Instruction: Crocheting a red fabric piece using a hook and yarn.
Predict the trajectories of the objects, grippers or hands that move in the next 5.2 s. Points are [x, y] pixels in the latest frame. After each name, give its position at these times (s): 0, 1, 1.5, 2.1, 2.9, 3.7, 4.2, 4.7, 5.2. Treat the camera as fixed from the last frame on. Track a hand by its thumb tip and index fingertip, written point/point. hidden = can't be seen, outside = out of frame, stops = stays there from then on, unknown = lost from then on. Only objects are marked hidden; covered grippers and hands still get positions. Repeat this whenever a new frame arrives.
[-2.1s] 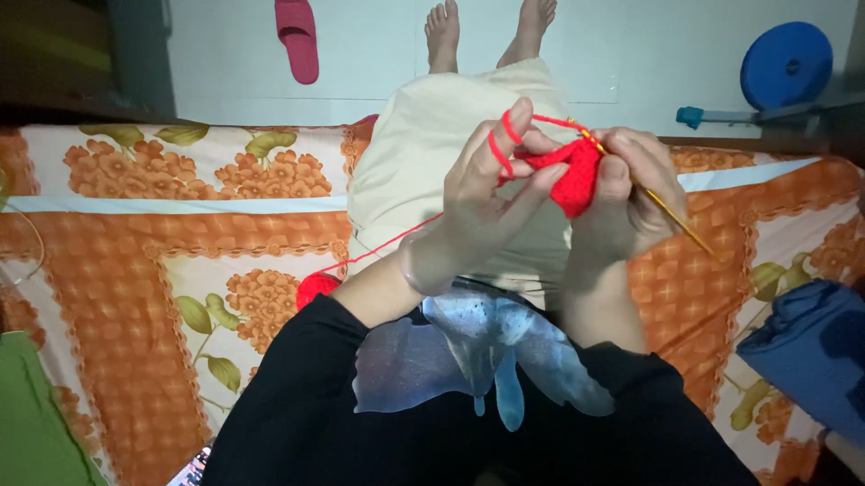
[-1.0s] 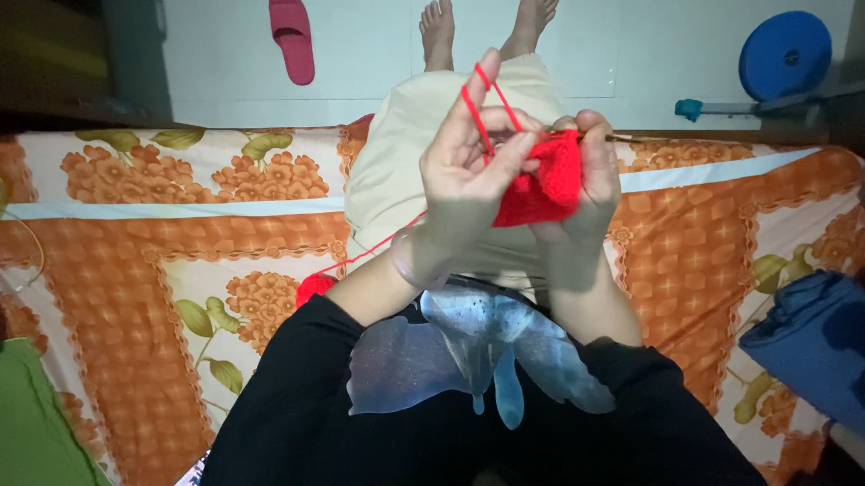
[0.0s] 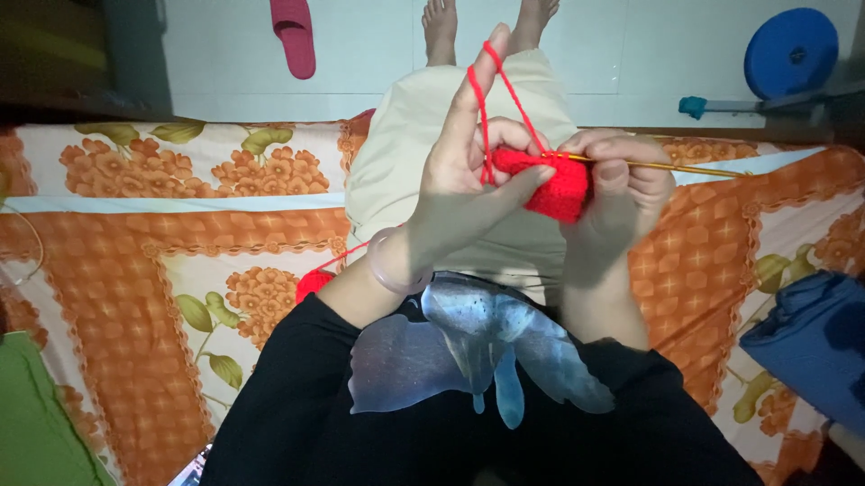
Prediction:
gold crochet hook: [646, 165] [680, 185] [672, 206] [628, 160] [630, 144] [659, 134] [679, 139] [670, 209] [620, 216]
red crocheted fabric piece: [556, 186] [536, 211] [536, 212] [547, 182] [561, 198] [561, 191] [563, 190] [559, 171] [546, 163]
left hand: [551, 170]/[494, 47] [540, 186]/[529, 45] [542, 175]/[537, 47] [533, 168]/[527, 64] [555, 169]/[498, 47] [551, 165]/[497, 37] [549, 160]/[499, 38] [542, 157]/[491, 55] [529, 149]/[472, 42]
right hand: [610, 161]/[591, 157] [632, 179]/[606, 179] [614, 184]/[592, 189] [595, 161]/[575, 157] [611, 145]/[593, 153] [632, 137]/[614, 144] [635, 148]/[615, 149] [603, 179]/[590, 169] [571, 182]/[560, 169]

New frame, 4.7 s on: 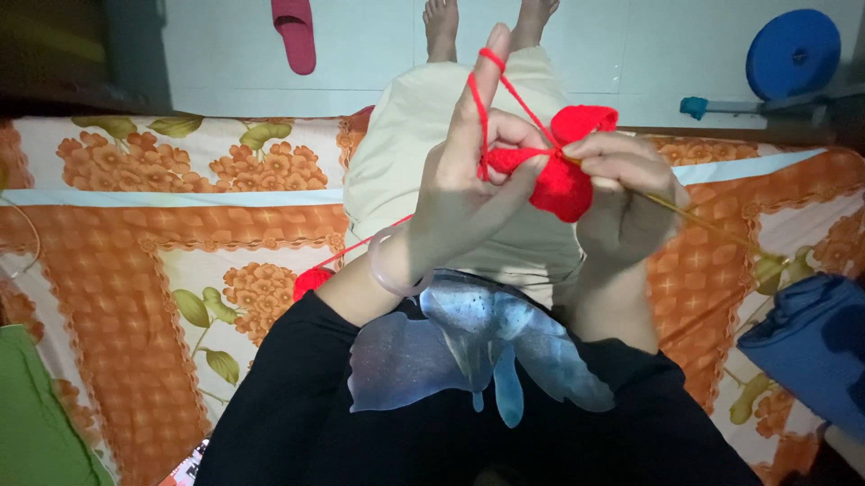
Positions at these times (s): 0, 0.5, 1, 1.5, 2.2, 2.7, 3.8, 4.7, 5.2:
gold crochet hook: [672, 208] [622, 214] [607, 230] [606, 209] [650, 207] [660, 190] [625, 135] [636, 140] [668, 158]
red crocheted fabric piece: [561, 169] [547, 160] [558, 150] [561, 151] [553, 173] [554, 181] [556, 191] stops
left hand: [544, 154]/[493, 50] [531, 146]/[475, 37] [542, 152]/[445, 47] [551, 151]/[499, 43] [540, 144]/[481, 21] [533, 149]/[497, 28] [539, 155]/[531, 41] [552, 162]/[530, 48] [549, 165]/[522, 54]
right hand: [604, 177]/[592, 167] [572, 180]/[561, 166] [580, 176]/[574, 166] [584, 171]/[588, 166] [610, 166]/[593, 174] [620, 176]/[601, 170] [610, 140]/[596, 141] [610, 146]/[604, 150] [636, 161]/[613, 156]

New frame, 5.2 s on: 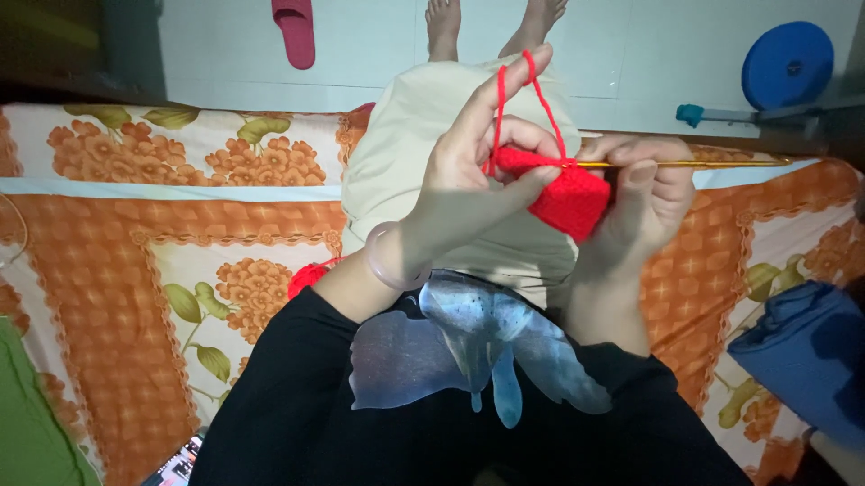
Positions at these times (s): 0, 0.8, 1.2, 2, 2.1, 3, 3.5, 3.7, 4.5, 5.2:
gold crochet hook: [676, 165] [692, 206] [638, 245] [630, 233] [618, 223] [643, 223] [632, 171] [620, 220] [667, 190] [636, 224]
red crocheted fabric piece: [568, 197] [567, 205] [558, 199] [557, 189] [556, 187] [564, 185] [556, 188] [557, 180] [550, 185] [561, 183]
left hand: [556, 169]/[534, 56] [537, 173]/[547, 78] [537, 159]/[554, 83] [552, 158]/[505, 71] [552, 161]/[507, 74] [553, 167]/[486, 58] [545, 158]/[492, 25] [547, 160]/[479, 31] [548, 173]/[518, 47] [558, 172]/[477, 62]
right hand: [644, 166]/[619, 161] [633, 173]/[608, 180] [599, 202]/[577, 188] [591, 182]/[587, 176] [593, 188]/[582, 170] [610, 190]/[598, 173] [619, 168]/[599, 157] [608, 193]/[585, 175] [606, 176]/[598, 165] [601, 176]/[593, 166]

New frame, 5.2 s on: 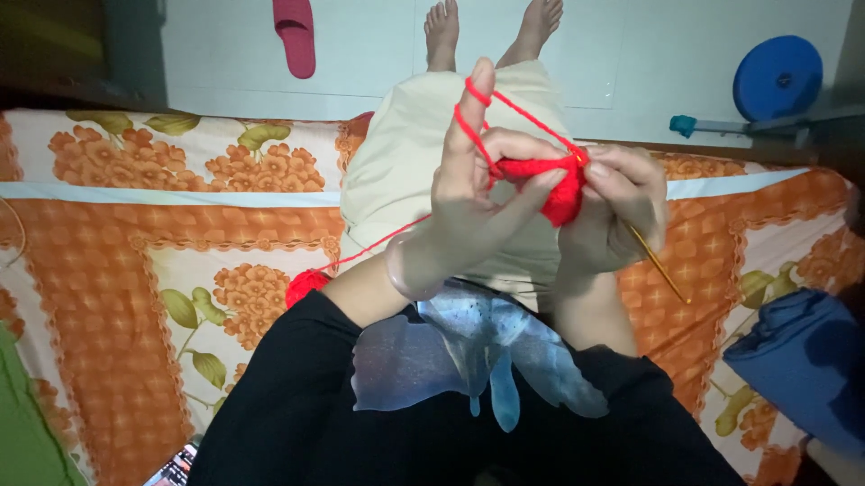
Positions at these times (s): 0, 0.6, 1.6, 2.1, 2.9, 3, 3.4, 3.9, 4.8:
gold crochet hook: [631, 227] [620, 221] [597, 201] [588, 206] [589, 189] [593, 187] [618, 197] [620, 219] [624, 182]
red crocheted fabric piece: [558, 188] [563, 172] [534, 182] [540, 175] [536, 190] [533, 192] [537, 187] [536, 187] [552, 186]
left hand: [555, 177]/[478, 71] [555, 170]/[452, 82] [538, 158]/[437, 43] [541, 163]/[420, 77] [542, 161]/[437, 37] [544, 162]/[452, 30] [543, 157]/[458, 16] [539, 163]/[461, 35] [557, 175]/[501, 57]
right hand: [597, 181]/[589, 171] [591, 176]/[595, 156] [578, 186]/[574, 170] [569, 169]/[570, 164] [589, 193]/[576, 173] [594, 196]/[583, 172] [610, 198]/[595, 179] [605, 203]/[588, 189] [606, 183]/[590, 167]

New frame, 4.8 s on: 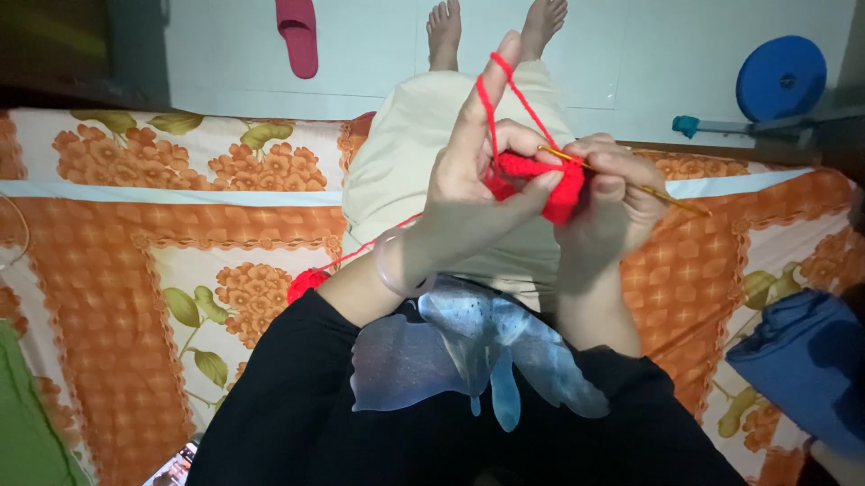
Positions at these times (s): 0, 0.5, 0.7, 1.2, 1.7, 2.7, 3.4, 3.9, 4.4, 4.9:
gold crochet hook: [626, 181] [624, 183] [619, 154] [605, 147] [654, 183] [629, 165] [622, 170] [626, 190] [585, 103] [610, 116]
red crocheted fabric piece: [554, 185] [557, 169] [566, 149] [541, 160] [535, 173] [543, 181] [540, 193] [543, 211] [470, 155] [503, 178]
left hand: [559, 174]/[503, 56] [548, 139]/[510, 73] [564, 130]/[549, 115] [552, 138]/[476, 36] [550, 158]/[490, 25] [549, 163]/[509, 43] [546, 157]/[501, 47] [549, 178]/[514, 64] [476, 114]/[397, 7] [496, 128]/[408, 21]
right hand: [608, 182]/[592, 166] [606, 166]/[595, 150] [608, 152]/[611, 121] [608, 141]/[594, 120] [629, 175]/[605, 162] [618, 166]/[594, 159] [602, 165]/[579, 165] [595, 184]/[576, 179] [762, 312]/[769, 310] [586, 252]/[594, 247]

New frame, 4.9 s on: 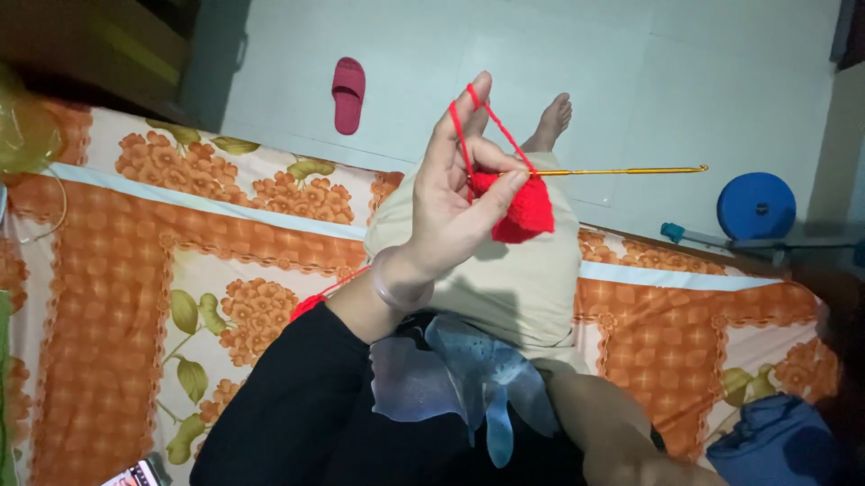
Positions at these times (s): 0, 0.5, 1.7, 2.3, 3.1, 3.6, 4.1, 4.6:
gold crochet hook: [605, 171] [625, 212] [626, 208] [636, 226] [639, 223] [634, 235] [625, 218] [635, 215]
red crocheted fabric piece: [522, 207] [538, 215] [561, 239] [556, 235] [563, 246] [561, 237] [560, 247] [562, 248]
left hand: [521, 170]/[473, 86] [546, 197]/[522, 111] [548, 205]/[547, 136] [560, 213]/[532, 126] [565, 215]/[531, 118] [565, 223]/[528, 140] [566, 219]/[520, 120] [563, 220]/[534, 118]
right hand: [574, 324]/[581, 321] [619, 246]/[606, 202] [590, 204]/[591, 203] [601, 219]/[592, 215] [610, 221]/[603, 223] [600, 227]/[593, 226] [601, 214]/[592, 217] [607, 216]/[598, 217]

